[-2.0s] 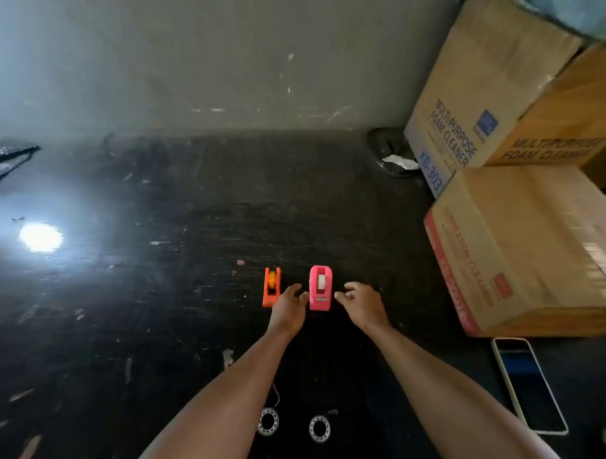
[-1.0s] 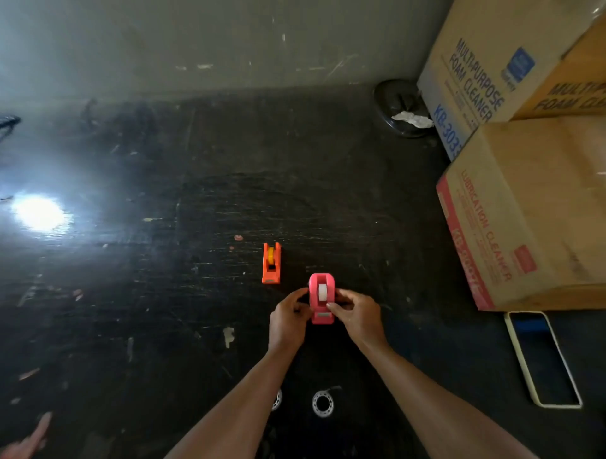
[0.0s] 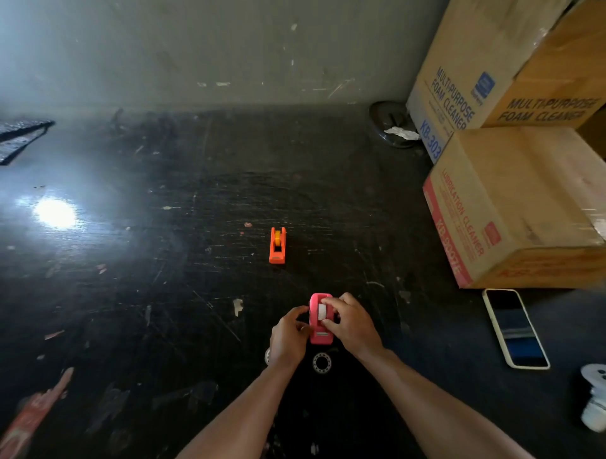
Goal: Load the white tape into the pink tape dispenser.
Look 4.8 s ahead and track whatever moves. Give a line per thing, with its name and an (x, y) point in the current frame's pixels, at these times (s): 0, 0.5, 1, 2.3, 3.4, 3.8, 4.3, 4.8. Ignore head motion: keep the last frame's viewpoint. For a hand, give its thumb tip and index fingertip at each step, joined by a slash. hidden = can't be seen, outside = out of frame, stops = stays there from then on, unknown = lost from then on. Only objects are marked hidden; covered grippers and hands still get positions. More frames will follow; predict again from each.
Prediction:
white tape roll: (323, 311) (324, 314) (335, 325) (364, 350) hidden hidden hidden hidden
white tape roll: (322, 362) (322, 362) (322, 362) (322, 362) (331, 348) (329, 344) (331, 338) (325, 316)
clear plastic tape spindle: hidden hidden (322, 326) (305, 347) (320, 345) (320, 343) (325, 338) hidden
left hand: (307, 326)/(305, 306) (312, 320)/(318, 311) (315, 328)/(321, 325) (295, 348)/(300, 346) (313, 349)/(319, 346) (316, 345)/(324, 344) (320, 339)/(327, 338) (318, 316)/(320, 313)
right hand: (322, 318)/(323, 295) (325, 322)/(324, 298) (335, 335)/(332, 314) (319, 378)/(329, 348) (322, 361)/(330, 339) (324, 358)/(324, 332) (325, 351)/(326, 322) (324, 326)/(325, 312)

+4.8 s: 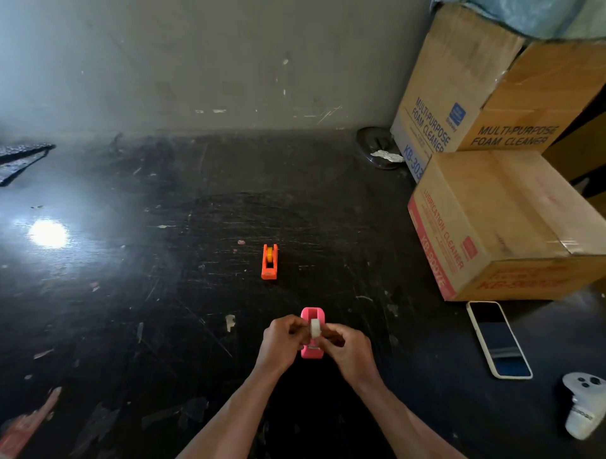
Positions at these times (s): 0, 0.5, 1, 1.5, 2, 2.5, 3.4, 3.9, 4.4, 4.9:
left hand: (308, 329)/(310, 326) (306, 322)/(310, 320) (305, 319)/(310, 321) (304, 320)/(307, 319) (305, 321)/(302, 305) (303, 324)/(301, 307) (301, 322)/(301, 301) (302, 324)/(303, 303) (302, 326)/(303, 302) (306, 330)/(309, 315)
right hand: (314, 338)/(315, 325) (310, 322)/(312, 326) (311, 321)/(312, 333) (313, 325)/(312, 327) (314, 323)/(314, 329) (315, 329)/(314, 326) (317, 328)/(312, 318) (318, 335)/(312, 330) (316, 341)/(311, 334) (318, 326)/(313, 322)

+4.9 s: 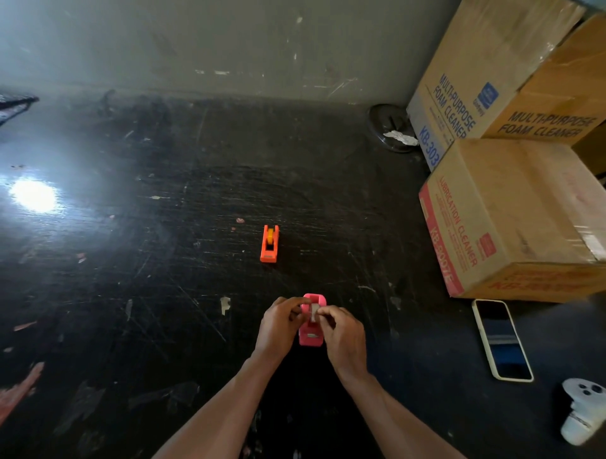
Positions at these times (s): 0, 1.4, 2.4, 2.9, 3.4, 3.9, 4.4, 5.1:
left hand: (305, 319)/(309, 304) (314, 322)/(314, 297) stops
right hand: (318, 317)/(313, 313) (322, 321)/(317, 316) (327, 327)/(320, 321) (328, 328)/(321, 322) (326, 328)/(321, 322) (326, 331)/(321, 323) (325, 342)/(323, 331) (323, 353)/(323, 335)

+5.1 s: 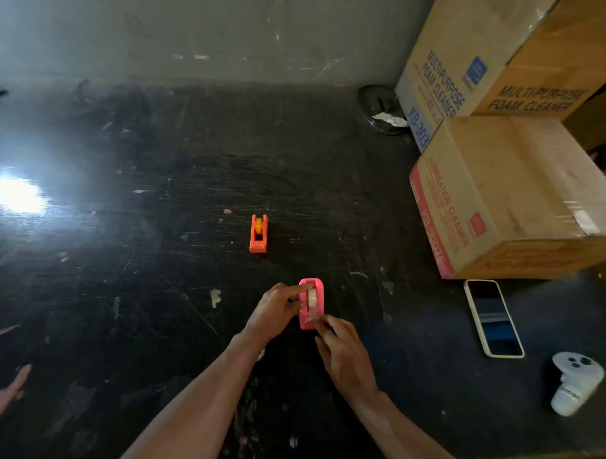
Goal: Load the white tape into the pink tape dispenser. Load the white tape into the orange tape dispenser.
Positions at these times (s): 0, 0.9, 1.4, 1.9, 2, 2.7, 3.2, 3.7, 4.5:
pink tape dispenser: (312, 305) (311, 297) (320, 245) (316, 227) stops
orange tape dispenser body: (259, 235) (259, 235) (259, 235) (259, 235) (259, 235) (257, 242) (247, 294) (272, 318) (260, 330)
orange dispenser side cover: (253, 234) (253, 234) (253, 234) (253, 234) (253, 234) (250, 238) (236, 289) (208, 310) (194, 309)
white tape roll: (312, 297) (313, 292) (322, 240) (318, 221) stops
yellow tape roll: (259, 226) (259, 226) (259, 226) (259, 226) (259, 226) (257, 232) (247, 282) (267, 306) (257, 315)
left hand: (299, 304)/(308, 283) (263, 296)/(245, 268) (270, 292)/(241, 259) (249, 272)/(233, 251) (239, 255)/(229, 242) (247, 244)/(250, 228) (234, 297)/(237, 275) (210, 318)/(211, 296) (255, 326)/(257, 300)
right hand: (316, 341)/(315, 323) (298, 316)/(325, 298) (305, 259)/(331, 250) (294, 255)/(314, 249) (275, 256)/(288, 248) (264, 238)/(268, 234) (253, 290)/(255, 279) (271, 315)/(272, 301) (265, 326)/(262, 315)

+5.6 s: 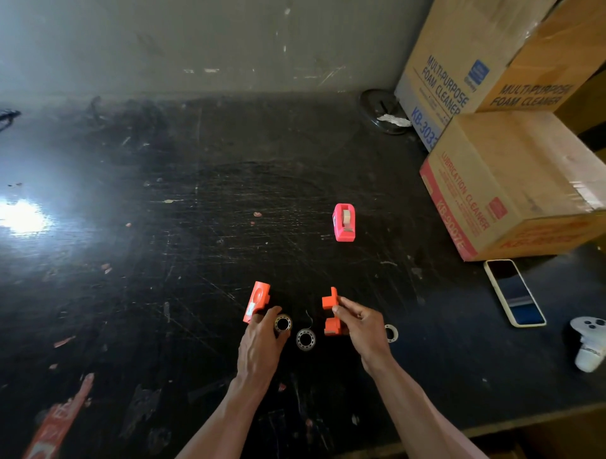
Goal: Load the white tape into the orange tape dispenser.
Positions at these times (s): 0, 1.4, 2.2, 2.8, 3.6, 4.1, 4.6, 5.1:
orange tape dispenser body: (333, 312) (340, 316) (320, 317) (314, 313) (320, 311) (322, 309) (321, 302) (315, 303)
orange dispenser side cover: (257, 302) (257, 302) (257, 302) (257, 302) (257, 300) (287, 295) (306, 299) (306, 300)
white tape roll: (306, 340) (305, 324) (305, 306) (312, 299) (318, 298) (320, 296) (319, 289) (314, 291)
left hand: (288, 327)/(279, 303) (307, 325)/(304, 308) (302, 310)/(301, 296) (297, 301)/(293, 284) (253, 312)/(254, 295) (283, 308)/(285, 288) (303, 311)/(303, 292) (305, 312)/(305, 293)
right hand: (335, 308)/(340, 296) (343, 311)/(346, 297) (320, 311)/(318, 298) (320, 310)/(316, 300) (325, 306)/(323, 296) (327, 304)/(322, 293) (327, 299)/(323, 287) (325, 300)/(319, 288)

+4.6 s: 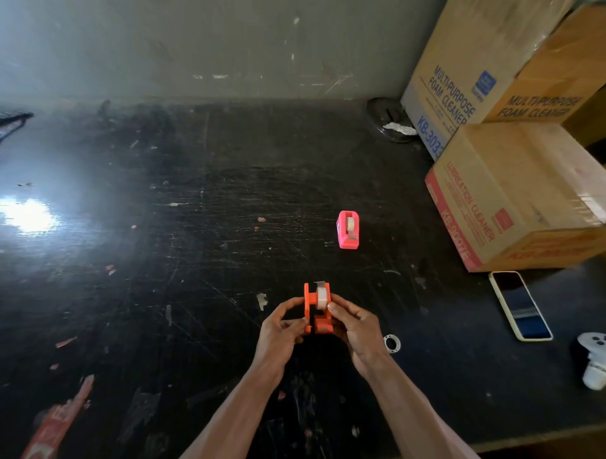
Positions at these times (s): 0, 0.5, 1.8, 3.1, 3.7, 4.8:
orange tape dispenser body: (323, 310) (317, 311) (321, 333) stops
orange dispenser side cover: (308, 307) (308, 308) (314, 330) stops
white tape roll: (322, 297) (317, 299) (320, 321) stops
left hand: (305, 319)/(305, 299) (307, 319)/(307, 300) (326, 352)/(316, 308) (322, 354)/(312, 308) (322, 354)/(312, 308) (316, 321)/(316, 307)
right hand: (330, 307)/(326, 295) (327, 308)/(322, 296) (328, 330)/(326, 303) (319, 312)/(314, 305) (322, 315)/(318, 307) (321, 313)/(319, 311)

